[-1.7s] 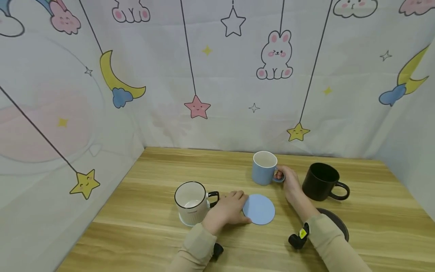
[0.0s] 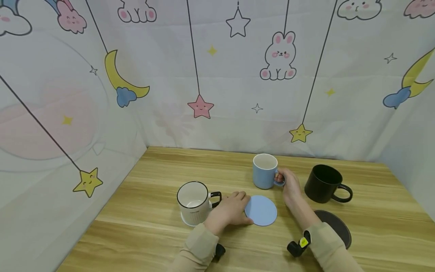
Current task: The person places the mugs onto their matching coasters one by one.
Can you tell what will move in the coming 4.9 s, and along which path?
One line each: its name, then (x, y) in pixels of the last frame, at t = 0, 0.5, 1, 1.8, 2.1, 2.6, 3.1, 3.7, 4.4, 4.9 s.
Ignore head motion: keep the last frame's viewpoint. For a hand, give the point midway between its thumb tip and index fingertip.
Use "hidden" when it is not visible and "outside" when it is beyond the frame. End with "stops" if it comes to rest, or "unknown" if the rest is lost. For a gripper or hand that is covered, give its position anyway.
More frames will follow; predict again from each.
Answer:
light blue mug: (265, 171) (264, 174) (264, 175) (266, 176) (266, 177) (266, 180) (266, 183) (266, 191) (265, 196) (264, 198)
right hand: (275, 172) (275, 175) (275, 176) (278, 177) (279, 178) (279, 180) (282, 184) (282, 190) (281, 194) (280, 195)

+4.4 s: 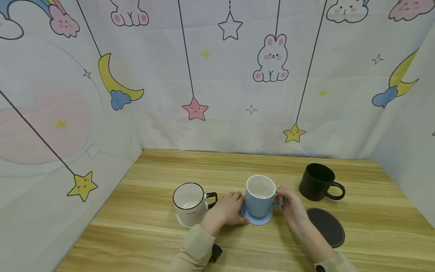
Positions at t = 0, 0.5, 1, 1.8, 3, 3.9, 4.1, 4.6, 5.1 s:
right hand: (276, 193) (275, 194) (275, 194) (275, 196) (273, 198) (273, 196) (274, 194) (277, 191) (287, 186)

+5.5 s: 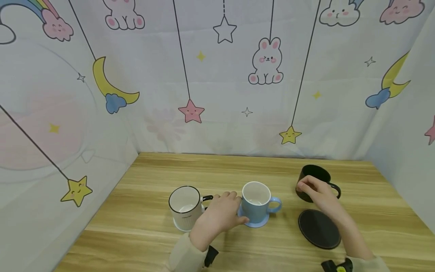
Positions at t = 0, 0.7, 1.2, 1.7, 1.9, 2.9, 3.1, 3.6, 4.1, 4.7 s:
left hand: (240, 209) (242, 210) (246, 209) (263, 209) (270, 212) (282, 214) (284, 215) (286, 216) (291, 217) (297, 218)
right hand: (291, 185) (300, 182) (308, 180) (317, 178) (319, 178) (324, 179) stops

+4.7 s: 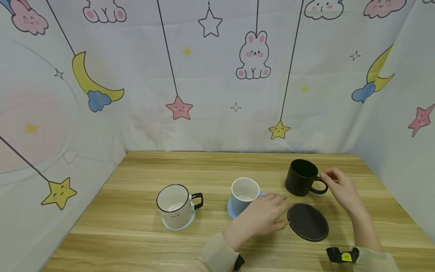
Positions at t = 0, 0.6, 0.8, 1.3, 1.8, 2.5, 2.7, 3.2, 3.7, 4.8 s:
right hand: (315, 173) (315, 173) (315, 173) (314, 175) (313, 177) (312, 177) (312, 177) (310, 178) (310, 180) (313, 182)

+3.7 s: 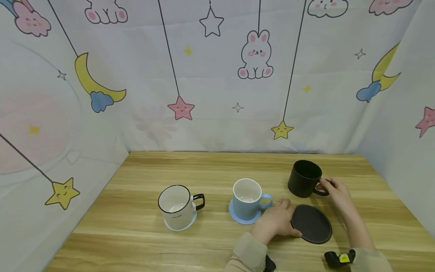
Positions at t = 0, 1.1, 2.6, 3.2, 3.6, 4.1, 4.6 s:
right hand: (313, 181) (316, 183) (317, 182) (317, 178) (318, 176) (321, 179) (325, 183)

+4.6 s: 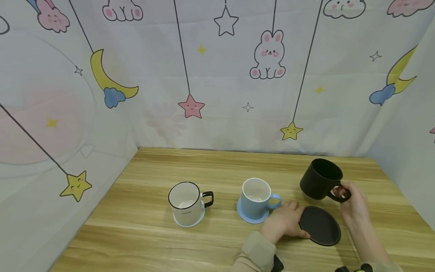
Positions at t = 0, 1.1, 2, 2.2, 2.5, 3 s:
black mug: (321, 179) (325, 187) (328, 196) (328, 197) (329, 201) (329, 207)
right hand: (336, 185) (342, 194) (348, 203) (349, 205) (349, 207) (351, 211)

